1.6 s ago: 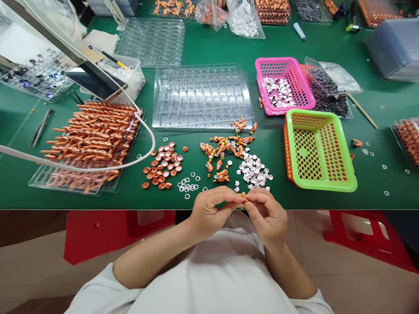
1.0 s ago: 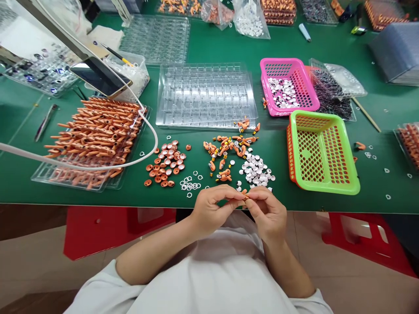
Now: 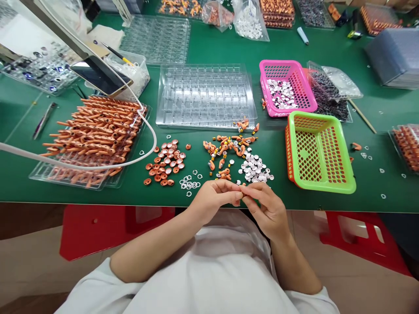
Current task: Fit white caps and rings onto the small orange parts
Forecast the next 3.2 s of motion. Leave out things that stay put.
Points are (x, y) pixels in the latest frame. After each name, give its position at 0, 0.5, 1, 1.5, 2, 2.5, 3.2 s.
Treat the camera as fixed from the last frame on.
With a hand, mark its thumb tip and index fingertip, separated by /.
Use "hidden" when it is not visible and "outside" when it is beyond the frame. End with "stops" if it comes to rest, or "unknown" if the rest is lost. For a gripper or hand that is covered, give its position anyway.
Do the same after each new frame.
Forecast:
left hand: (244, 195)/(242, 192) (244, 195)/(241, 195) (243, 193)/(239, 194) (244, 200)/(243, 195) (241, 202)/(247, 197) (241, 201)/(247, 198) (237, 208)/(248, 201)

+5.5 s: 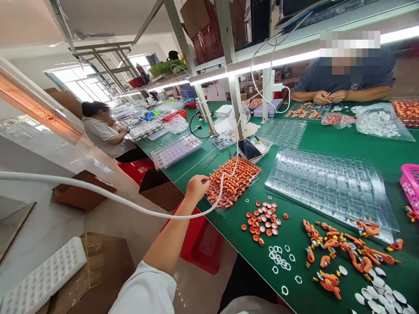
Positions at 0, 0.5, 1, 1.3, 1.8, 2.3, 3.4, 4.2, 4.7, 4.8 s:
small orange part with yellow and black tip: (327, 284) (327, 284) (327, 284) (327, 284) (327, 283) (374, 311) outside outside outside outside
left hand: (208, 181)/(209, 181) (210, 182)/(210, 182) (213, 185)/(213, 182) (263, 243)/(271, 239) (325, 293)/(328, 277) (329, 284)/(336, 272) outside outside outside outside

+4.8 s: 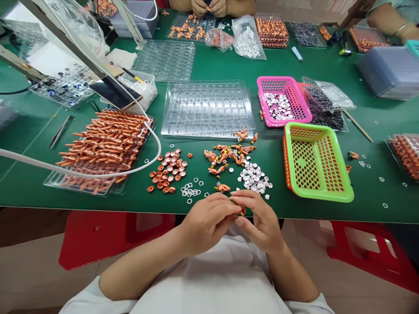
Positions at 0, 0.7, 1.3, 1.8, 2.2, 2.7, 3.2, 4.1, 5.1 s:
small orange part with yellow and black tip: (242, 210) (242, 206) (239, 212) (247, 209) (246, 209) (247, 212) (243, 211) (234, 214) (235, 216)
small white ring: hidden (238, 203) (240, 207) (238, 204) (237, 203) (236, 205) (235, 210) (228, 211) (230, 213)
left hand: (233, 213)/(244, 212) (232, 205)/(238, 203) (235, 209)/(243, 210) (237, 208)/(239, 205) (236, 205)/(238, 203) (232, 205)/(236, 208) (230, 209)/(232, 214) (223, 210)/(227, 215) (225, 214)/(227, 217)
right hand: (239, 218)/(236, 201) (240, 209)/(239, 207) (241, 209)/(238, 209) (241, 210)/(240, 211) (240, 208)/(240, 209) (241, 208)/(241, 214) (240, 210)/(241, 217) (234, 213)/(235, 218) (236, 215)/(237, 220)

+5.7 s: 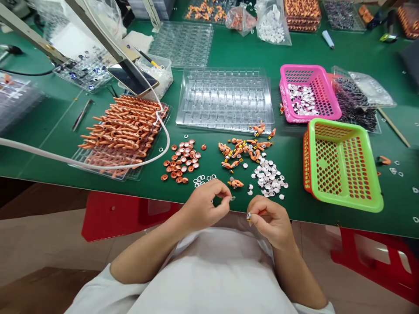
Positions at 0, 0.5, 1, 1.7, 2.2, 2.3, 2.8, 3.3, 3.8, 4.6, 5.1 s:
small orange part with yellow and black tip: (251, 219) (259, 224) (270, 225) (267, 226) (264, 221) (265, 215) (258, 213) (264, 209) (268, 210) (262, 207) (260, 209)
small white ring: (249, 215) (256, 222) (268, 221) (264, 223) (262, 218) (263, 213) (253, 209) (264, 205) (267, 206) (258, 203) hidden
round orange cap with white inside: hidden hidden hidden hidden hidden (221, 165) (253, 192) (251, 197) (252, 199) (256, 203) (256, 204)
left hand: (225, 197)/(227, 201) (204, 171)/(210, 172) (199, 155)/(201, 149) (198, 154)/(198, 154) (206, 155)/(206, 156) (220, 166)/(219, 165) (253, 191)/(258, 185) (252, 201)/(255, 194) (252, 204)/(255, 197) (254, 207)/(260, 201) (254, 206)/(261, 202)
right hand: (251, 215)/(253, 221) (261, 220)/(262, 227) (271, 220)/(272, 228) (269, 221)/(270, 231) (266, 217)/(266, 224) (266, 214)/(266, 220) (257, 213)/(256, 216) (266, 208)/(266, 213) (271, 207)/(271, 213) (264, 205)/(264, 212) (260, 205)/(261, 212)

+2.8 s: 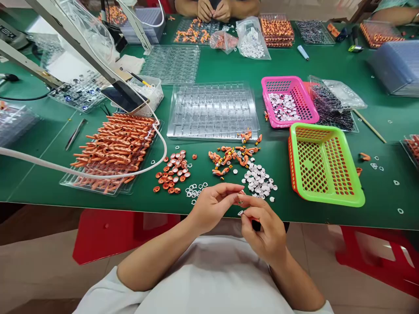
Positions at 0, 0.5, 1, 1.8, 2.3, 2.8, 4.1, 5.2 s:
small orange part with yellow and black tip: (245, 216) (252, 212) (255, 213) (250, 211) (248, 212) (248, 212) (260, 211) (244, 223)
small white ring: (241, 213) (251, 209) (255, 209) (247, 207) hidden hidden (255, 205) (244, 220)
round orange cap with white inside: (240, 196) (239, 202) (240, 204) (244, 207) (244, 208) (243, 207) (240, 207) (237, 209)
left hand: (240, 195)/(245, 190) (240, 206)/(243, 198) (240, 208)/(243, 201) (242, 211)/(247, 205) (242, 210)/(249, 206) (243, 211)/(249, 207) (241, 210)/(242, 204) (242, 216)/(242, 206)
right hand: (246, 217)/(243, 219) (254, 211)/(254, 216) (258, 210)/(258, 216) (252, 208)/(252, 215) (249, 209)/(250, 215) (248, 209)/(249, 215) (258, 205)/(259, 211) (247, 223)/(246, 226)

